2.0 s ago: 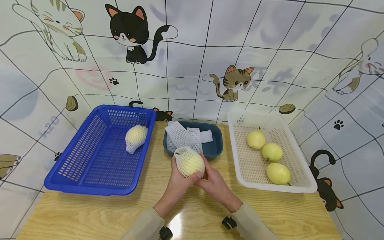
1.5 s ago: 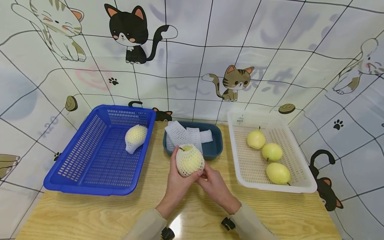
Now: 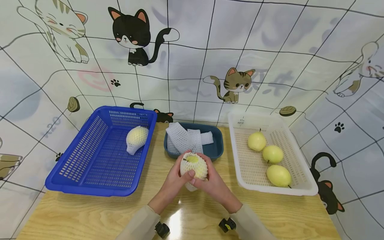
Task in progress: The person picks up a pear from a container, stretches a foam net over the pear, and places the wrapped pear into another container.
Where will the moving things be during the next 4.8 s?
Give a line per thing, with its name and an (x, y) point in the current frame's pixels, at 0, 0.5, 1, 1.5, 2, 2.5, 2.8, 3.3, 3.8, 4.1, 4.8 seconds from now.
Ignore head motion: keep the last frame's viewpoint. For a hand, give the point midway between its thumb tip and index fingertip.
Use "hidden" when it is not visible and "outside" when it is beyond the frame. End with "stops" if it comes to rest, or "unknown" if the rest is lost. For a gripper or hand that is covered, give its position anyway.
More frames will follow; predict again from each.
yellow pear: (194, 167) (191, 169) (192, 172) (196, 168) (196, 169) (193, 172) (191, 170) (183, 165) (165, 148) (145, 128) (114, 124)
white foam net: (194, 170) (190, 173) (191, 174) (196, 172) (196, 172) (193, 174) (191, 172) (184, 166) (166, 149) (145, 128) (114, 126)
left hand: (195, 159) (194, 160) (191, 160) (188, 157) (196, 161) (199, 165) (194, 162) (185, 158) (169, 140) (149, 118) (116, 119)
right hand: (195, 166) (193, 165) (192, 168) (201, 160) (199, 160) (198, 161) (200, 159) (204, 159) (206, 159) (207, 159) (205, 164)

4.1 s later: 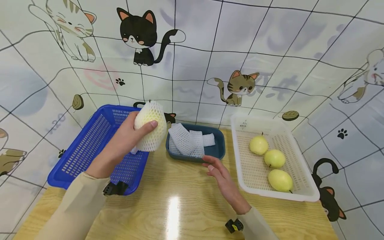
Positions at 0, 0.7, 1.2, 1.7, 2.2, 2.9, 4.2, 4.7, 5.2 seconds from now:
yellow pear: (151, 127) (118, 122) (120, 132) (120, 134) (111, 134) stops
white foam net: (151, 127) (118, 124) (120, 132) (120, 135) (111, 136) stops
left hand: (153, 118) (119, 118) (118, 127) (118, 124) (125, 113) (158, 126) (174, 157) stops
right hand: (209, 161) (207, 165) (205, 167) (205, 167) (209, 166) (244, 146) (268, 134) (262, 143) (261, 143)

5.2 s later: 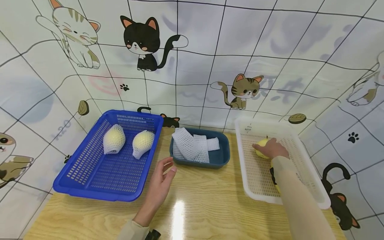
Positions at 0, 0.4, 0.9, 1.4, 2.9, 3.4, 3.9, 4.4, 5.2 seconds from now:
yellow pear: (263, 148) (263, 148) (264, 138) (264, 132) (220, 169) (201, 185) (198, 188) (196, 192) (196, 192)
left hand: (176, 163) (176, 163) (175, 163) (175, 162) (173, 162) (173, 164) (174, 164) (176, 165) (175, 153)
right hand: (266, 147) (266, 147) (265, 139) (264, 130) (219, 167) (200, 184) (198, 190) (196, 193) (198, 190)

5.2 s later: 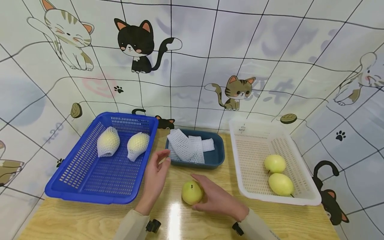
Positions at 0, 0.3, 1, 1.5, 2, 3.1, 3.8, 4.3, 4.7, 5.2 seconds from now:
white foam net: (181, 145) (181, 145) (181, 145) (183, 144) (185, 140) (189, 153) (194, 156) (196, 162) (203, 160) (202, 160)
left hand: (171, 154) (176, 139) (179, 132) (176, 134) (174, 132) (175, 150) (164, 148) (188, 155) (191, 158) (186, 154)
right hand: (194, 190) (206, 183) (209, 182) (210, 181) (210, 178) (211, 155) (213, 152) (208, 154) (204, 155) (202, 156)

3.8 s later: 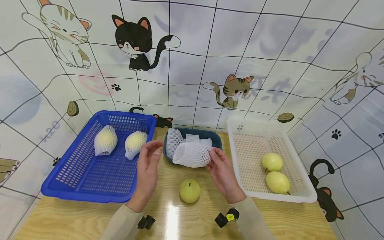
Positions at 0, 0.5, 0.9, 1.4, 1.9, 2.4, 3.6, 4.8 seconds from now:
white foam net: (193, 155) (195, 161) (202, 158) (201, 158) (197, 168) (194, 174) (190, 182) (190, 186)
left hand: (162, 146) (186, 154) (190, 157) (185, 152) (185, 155) (191, 167) (183, 174) (180, 181)
right hand: (212, 150) (207, 153) (202, 153) (201, 154) (200, 160) (202, 161) (199, 175) (203, 182)

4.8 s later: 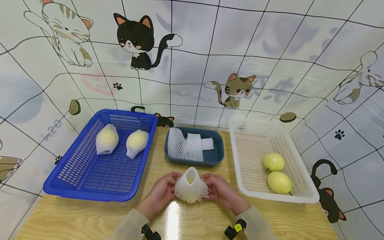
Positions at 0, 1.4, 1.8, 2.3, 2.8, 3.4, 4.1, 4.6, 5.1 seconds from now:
yellow pear: (191, 190) (191, 190) (191, 190) (191, 190) (191, 190) (191, 191) (193, 182) stops
white foam net: (191, 186) (192, 190) (191, 189) (191, 189) (191, 189) (191, 189) (193, 180) stops
left hand: (181, 181) (182, 188) (181, 186) (181, 182) (190, 188) (190, 193) (192, 182) (195, 184) (195, 184)
right hand: (204, 182) (203, 185) (204, 185) (207, 182) (201, 188) (199, 191) (200, 184) (198, 183) (197, 183)

